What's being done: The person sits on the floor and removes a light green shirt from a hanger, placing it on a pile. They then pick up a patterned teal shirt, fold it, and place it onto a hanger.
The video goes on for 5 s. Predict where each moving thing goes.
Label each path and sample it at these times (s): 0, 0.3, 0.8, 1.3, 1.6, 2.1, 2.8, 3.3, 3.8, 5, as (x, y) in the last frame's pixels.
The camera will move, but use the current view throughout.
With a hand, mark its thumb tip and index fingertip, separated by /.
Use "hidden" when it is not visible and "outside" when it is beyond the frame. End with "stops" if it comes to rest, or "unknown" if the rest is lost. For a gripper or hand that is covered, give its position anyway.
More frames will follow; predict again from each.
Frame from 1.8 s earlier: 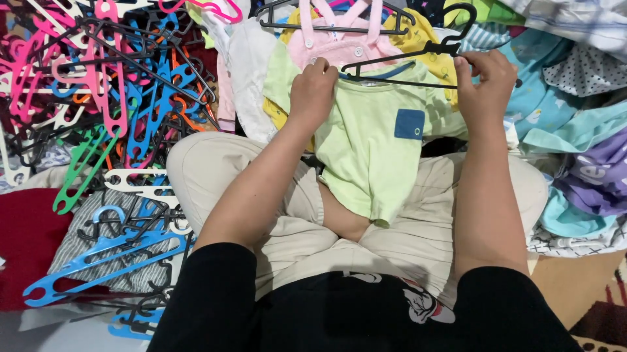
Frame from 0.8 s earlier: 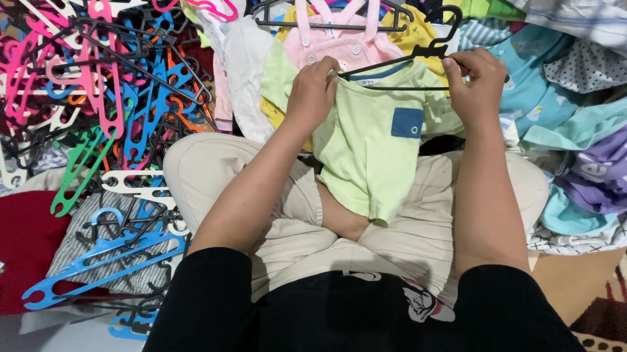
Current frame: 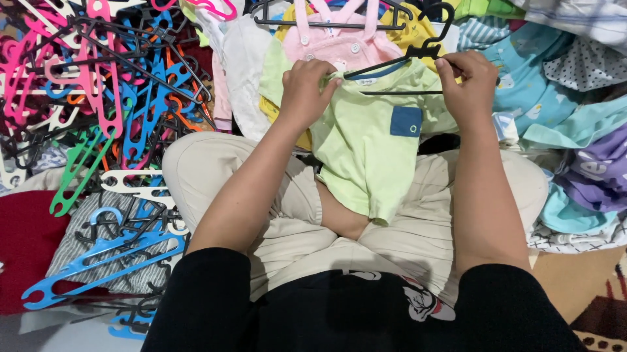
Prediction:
small black hanger: (421, 65) (422, 64) (425, 61) (425, 62) (420, 66) (394, 78) (362, 65) (363, 62) (361, 66) (368, 66)
left hand: (339, 79)/(335, 76) (341, 78)/(337, 74) (340, 83)/(336, 68) (334, 88)/(336, 74) (345, 89)/(340, 85) (355, 90)/(351, 82) (337, 75)/(338, 69) (336, 75)/(339, 69) (341, 77)/(338, 73) (347, 78)/(345, 76)
right hand: (439, 59)/(439, 68) (439, 58)/(439, 66) (444, 54)/(444, 62) (444, 54)/(443, 64) (437, 58)/(437, 67) (404, 75)/(404, 79) (476, 49)/(478, 42) (399, 72)/(417, 64) (412, 80)/(417, 76) (450, 66)/(448, 55)

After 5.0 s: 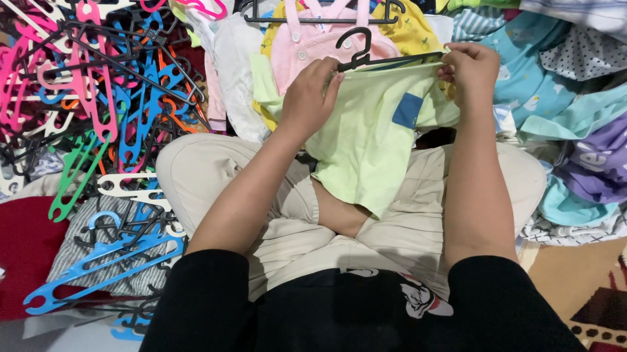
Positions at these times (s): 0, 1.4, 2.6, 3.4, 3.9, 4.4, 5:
light green shirt with blue pocket: (365, 127) (359, 125) (359, 135) (358, 114) (361, 113) (346, 129) (338, 122)
small black hanger: (361, 62) (347, 61) (379, 78) (370, 53) (344, 48) (346, 68) (387, 79)
left hand: (339, 75)/(337, 72) (327, 72)/(323, 69) (345, 88)/(335, 81) (315, 70)/(310, 71) (278, 75)/(276, 70) (232, 104)/(228, 97) (251, 106)/(242, 62)
right hand: (445, 58)/(443, 48) (432, 67)/(436, 40) (389, 87)/(394, 86) (463, 70)/(456, 36) (461, 114)/(471, 69) (437, 121)/(445, 100) (417, 109)/(425, 97)

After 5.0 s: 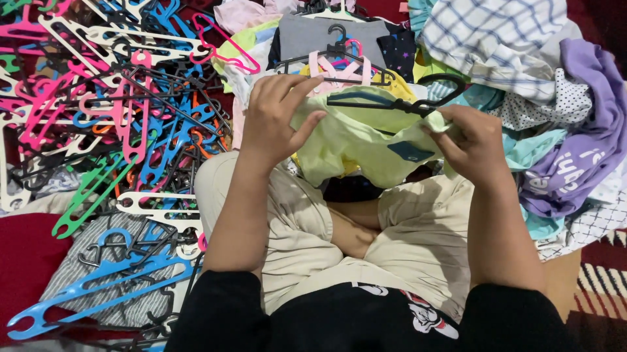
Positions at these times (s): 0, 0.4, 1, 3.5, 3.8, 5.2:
light green shirt with blue pocket: (362, 142) (358, 141) (361, 144) hidden (343, 103) (348, 109)
small black hanger: (407, 106) (389, 100) (397, 100) hidden (349, 52) (349, 52)
left hand: (324, 111)/(322, 81) (315, 101)/(309, 95) (327, 109)/(322, 101) (201, 55)/(207, 47) (209, 55)/(211, 48) (296, 145)/(279, 148)

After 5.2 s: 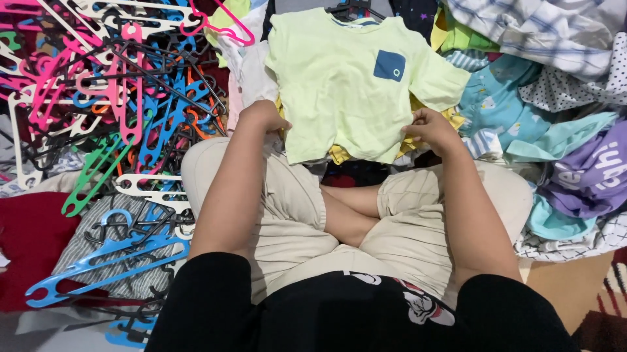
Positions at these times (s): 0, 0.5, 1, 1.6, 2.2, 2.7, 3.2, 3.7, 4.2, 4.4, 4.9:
light green shirt with blue pocket: (348, 86) (348, 86) (350, 89) (361, 84) stops
left hand: (291, 127)/(274, 129) (285, 120)/(280, 122) (273, 133)/(269, 126) (333, 81)/(324, 48) (331, 88)/(323, 53) (358, 121)/(365, 89) (362, 125)/(371, 94) stops
right hand: (404, 128)/(410, 125) (402, 137)/(404, 133) (416, 145)/(423, 143) (379, 92)/(407, 61) (384, 95)/(412, 64) (358, 124)/(365, 89) (474, 81)/(486, 70) (488, 99)/(501, 82) (437, 86)/(465, 61) (406, 104)/(431, 78) (441, 76)/(442, 76)

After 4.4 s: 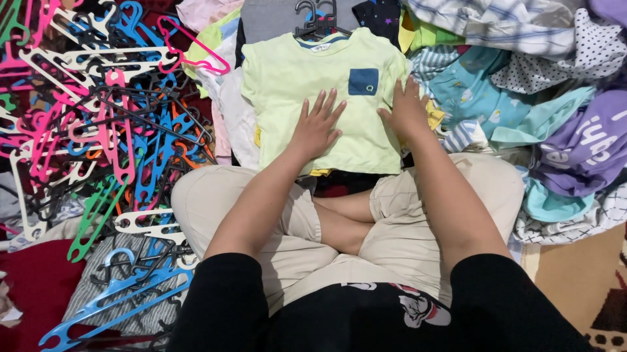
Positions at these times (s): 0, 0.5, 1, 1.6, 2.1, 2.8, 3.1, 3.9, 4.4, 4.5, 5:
teal patterned shirt: hidden hidden hidden hidden (488, 63) (454, 72) (431, 96) (409, 132) (413, 119) (407, 123) (243, 104)
left hand: (341, 130)/(346, 101) (341, 131)/(346, 101) (341, 129)/(345, 100) (341, 129)/(346, 100) (339, 131)/(346, 102) (341, 126)/(351, 100) (351, 138)/(361, 99) (376, 143)/(384, 126) (355, 136)/(370, 135) (349, 135)/(366, 133) (278, 114)/(296, 100)
right hand: (380, 107)/(401, 79) (409, 75)/(411, 75) (483, 31)/(504, 11) (477, 41)/(520, 35) (455, 89)/(469, 84) (398, 103)/(393, 115) (339, 156)/(351, 164) (333, 224)/(349, 222) (464, 96)/(474, 85) (491, 84)/(504, 77) (423, 89)/(419, 79)

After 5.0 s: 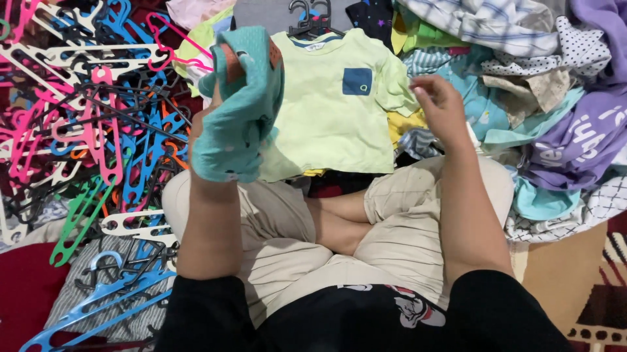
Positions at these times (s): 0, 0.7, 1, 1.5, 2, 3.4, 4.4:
teal patterned shirt: (240, 103) (303, 118) (294, 116) (294, 116) (294, 116) (294, 116) (304, 116)
large black hanger: (135, 113) (135, 113) (135, 113) (132, 112) (127, 110) (410, 63) (412, 63)
left hand: (278, 112)/(296, 99) (297, 110)/(301, 95) (171, 55)/(159, 43) (173, 112)/(156, 119) (188, 76)/(154, 63) (330, 123)/(330, 96) (294, 128)/(289, 116)
right hand: (420, 90)/(416, 79) (374, 114)/(369, 113) (368, 119)/(364, 117) (365, 120)/(362, 119) (366, 122)/(363, 120) (430, 81)/(441, 63) (350, 126)/(360, 121)

